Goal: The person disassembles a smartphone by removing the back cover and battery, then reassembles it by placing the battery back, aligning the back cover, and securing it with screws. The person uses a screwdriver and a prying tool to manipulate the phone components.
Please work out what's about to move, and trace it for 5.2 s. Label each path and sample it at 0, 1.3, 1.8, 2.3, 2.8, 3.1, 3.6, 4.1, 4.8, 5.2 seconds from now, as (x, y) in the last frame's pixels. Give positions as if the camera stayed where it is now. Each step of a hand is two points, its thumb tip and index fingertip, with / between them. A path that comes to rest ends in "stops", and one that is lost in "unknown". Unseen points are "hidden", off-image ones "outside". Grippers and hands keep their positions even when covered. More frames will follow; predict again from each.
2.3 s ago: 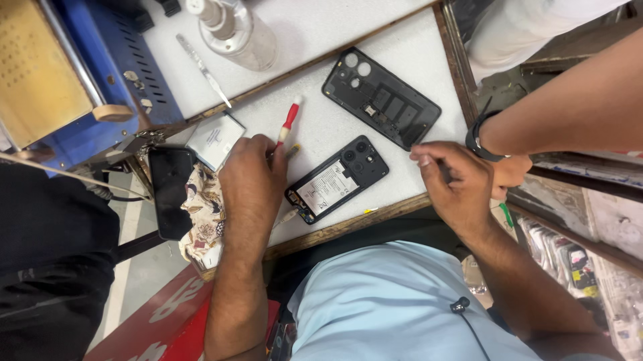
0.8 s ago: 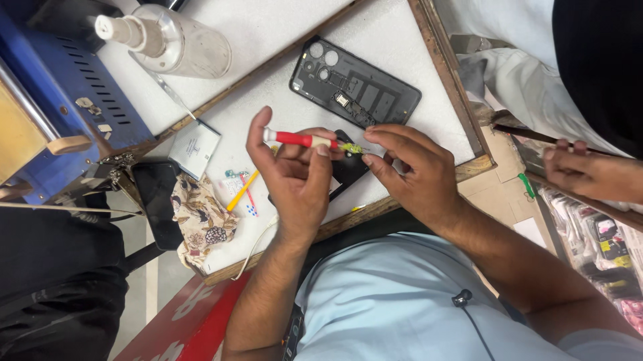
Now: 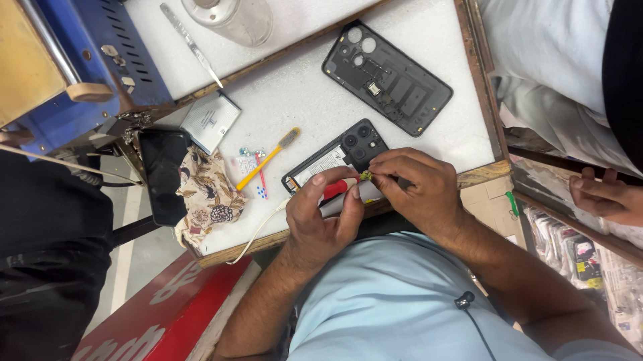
red-handled screwdriver: (342, 186) (322, 147) (321, 147) (325, 144) hidden hidden hidden hidden hidden (325, 126)
left hand: (356, 186)/(321, 173) (339, 143)/(306, 136) (340, 143)/(308, 135) (341, 141)/(313, 134) (349, 149)/(350, 127) (350, 147)/(364, 125) (351, 143)/(359, 131) (353, 141)/(353, 120) (357, 166)/(356, 145) (339, 129)/(314, 93)
right hand: (376, 173)/(379, 168) (362, 170)/(362, 146) (362, 168)/(362, 144) (360, 166)/(360, 144) (380, 159)/(375, 140) (393, 166)/(391, 150) (389, 168)/(395, 159) stops

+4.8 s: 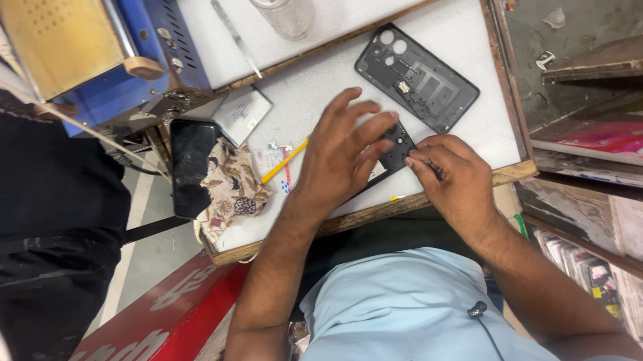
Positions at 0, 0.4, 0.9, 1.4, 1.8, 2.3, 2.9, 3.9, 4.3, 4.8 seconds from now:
red-handled screwdriver: hidden (355, 109) (414, 54) (407, 51) (382, 107) (387, 139) (370, 172) (395, 173) (405, 172) hidden
left hand: (382, 148)/(386, 122) (366, 114)/(347, 75) (419, 65)/(416, 17) (408, 62)/(395, 16) (392, 116)/(353, 70) (399, 147)/(369, 110) (382, 170)/(362, 159) (403, 188)/(415, 177) (406, 190)/(431, 174) (390, 186)/(414, 163)
right hand: (410, 162)/(416, 153) (412, 159)/(419, 152) (422, 155)/(425, 147) (427, 151)/(428, 142) (425, 153)/(433, 129) (420, 153)/(424, 143) (421, 156)/(417, 144) (422, 158)/(418, 146) (424, 160)/(419, 144) (416, 162)/(416, 147)

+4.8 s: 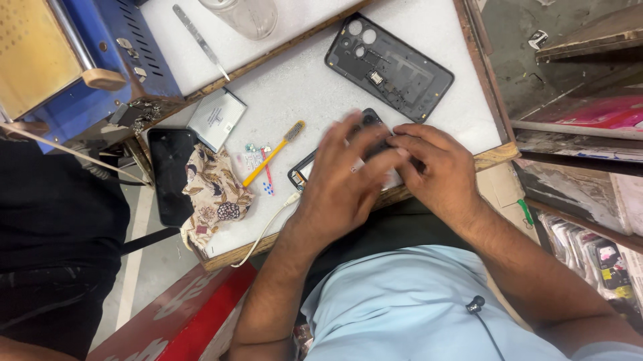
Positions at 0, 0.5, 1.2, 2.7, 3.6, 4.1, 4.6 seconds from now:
red-handled screwdriver: hidden hidden (384, 156) (371, 107) (384, 119) (366, 112) (354, 103)
left hand: (371, 181)/(390, 157) (381, 179)/(389, 153) (380, 176)/(401, 159) (390, 113)/(345, 69) (402, 125)/(369, 92) (386, 114)/(357, 91) (371, 105)/(346, 81)
right hand: (399, 154)/(397, 138) (403, 153)/(399, 136) (400, 153)/(401, 137) (416, 128)/(421, 116) (420, 130)/(420, 119) (410, 132)/(420, 99) (413, 123)/(413, 112)

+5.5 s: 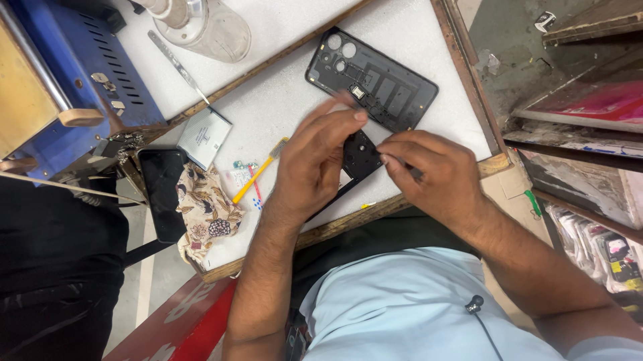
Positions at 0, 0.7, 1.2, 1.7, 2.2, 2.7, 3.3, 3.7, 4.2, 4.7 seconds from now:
red-handled screwdriver: hidden hidden hidden hidden hidden (329, 138) (355, 153) (356, 167) (317, 170) (326, 181)
left hand: (353, 132)/(367, 110) (352, 130)/(366, 110) (351, 138)/(372, 117) (361, 137)/(375, 118) (356, 144)/(371, 130) (330, 143)/(299, 101) (356, 162)/(340, 132) (362, 173)/(351, 153) (328, 177)/(293, 156) (335, 186)/(301, 163)
right hand: (388, 157)/(384, 147) (378, 163)/(379, 150) (380, 166)/(381, 153) (381, 166)/(382, 154) (381, 167)/(382, 154) (389, 160)/(387, 140) (387, 160)/(392, 149) (398, 161)/(399, 156) (390, 160)/(387, 152) (371, 172)/(375, 164)

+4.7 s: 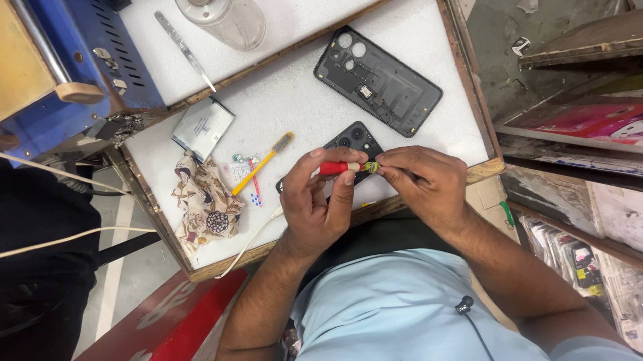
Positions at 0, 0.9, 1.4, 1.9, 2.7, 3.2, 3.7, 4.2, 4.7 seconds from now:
red-handled screwdriver: (343, 167) (360, 177) (353, 172) (371, 172) (373, 159) (390, 173) (396, 166) hidden hidden
left hand: (349, 175)/(322, 147) (370, 176)/(353, 164) (366, 169)/(337, 154) (384, 170)/(364, 163) (380, 161)/(366, 143) (395, 186)/(409, 180) (381, 181)/(416, 172) (392, 182)/(410, 162) (396, 187)/(409, 164)
right hand: (379, 166)/(383, 158) (382, 165)/(387, 160) (383, 163)/(389, 158) (385, 160)/(390, 156) (540, 112)/(583, 76) (473, 109)/(473, 88) (477, 118)/(471, 99) (396, 181)/(400, 161) (398, 180)/(402, 163)

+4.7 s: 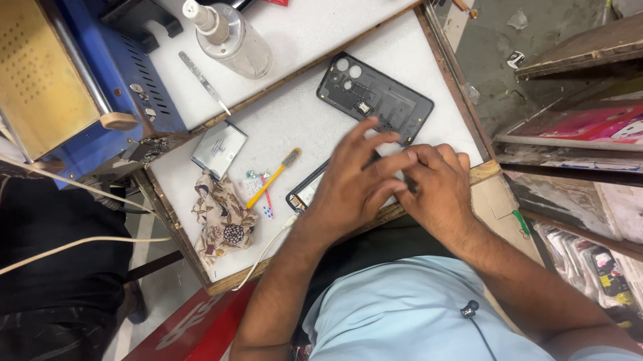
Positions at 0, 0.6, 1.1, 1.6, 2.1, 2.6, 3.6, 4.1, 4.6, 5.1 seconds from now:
red-handled screwdriver: hidden hidden (389, 169) (258, 190) (280, 166) (379, 102) (371, 136) (379, 148) (338, 162) (356, 148)
yellow cleaning brush: (273, 178) (273, 178) (273, 178) (277, 176) (246, 179) (251, 167) stops
left hand: (393, 186)/(401, 162) (398, 178)/(418, 163) (397, 187)/(420, 163) (266, 195)/(252, 186) (289, 159)/(270, 141) (393, 105)/(373, 61) (387, 138)/(355, 100) (396, 153)/(372, 133) (355, 164)/(322, 150) (367, 154)/(348, 136)
right hand: (398, 183)/(401, 166) (401, 184)/(401, 170) (403, 184)/(405, 167) (382, 185)/(382, 163) (415, 143)/(414, 132) (415, 145)/(417, 134) (409, 150)/(412, 143) (405, 158)/(413, 135) (377, 174)/(375, 157) (377, 174)/(377, 158)

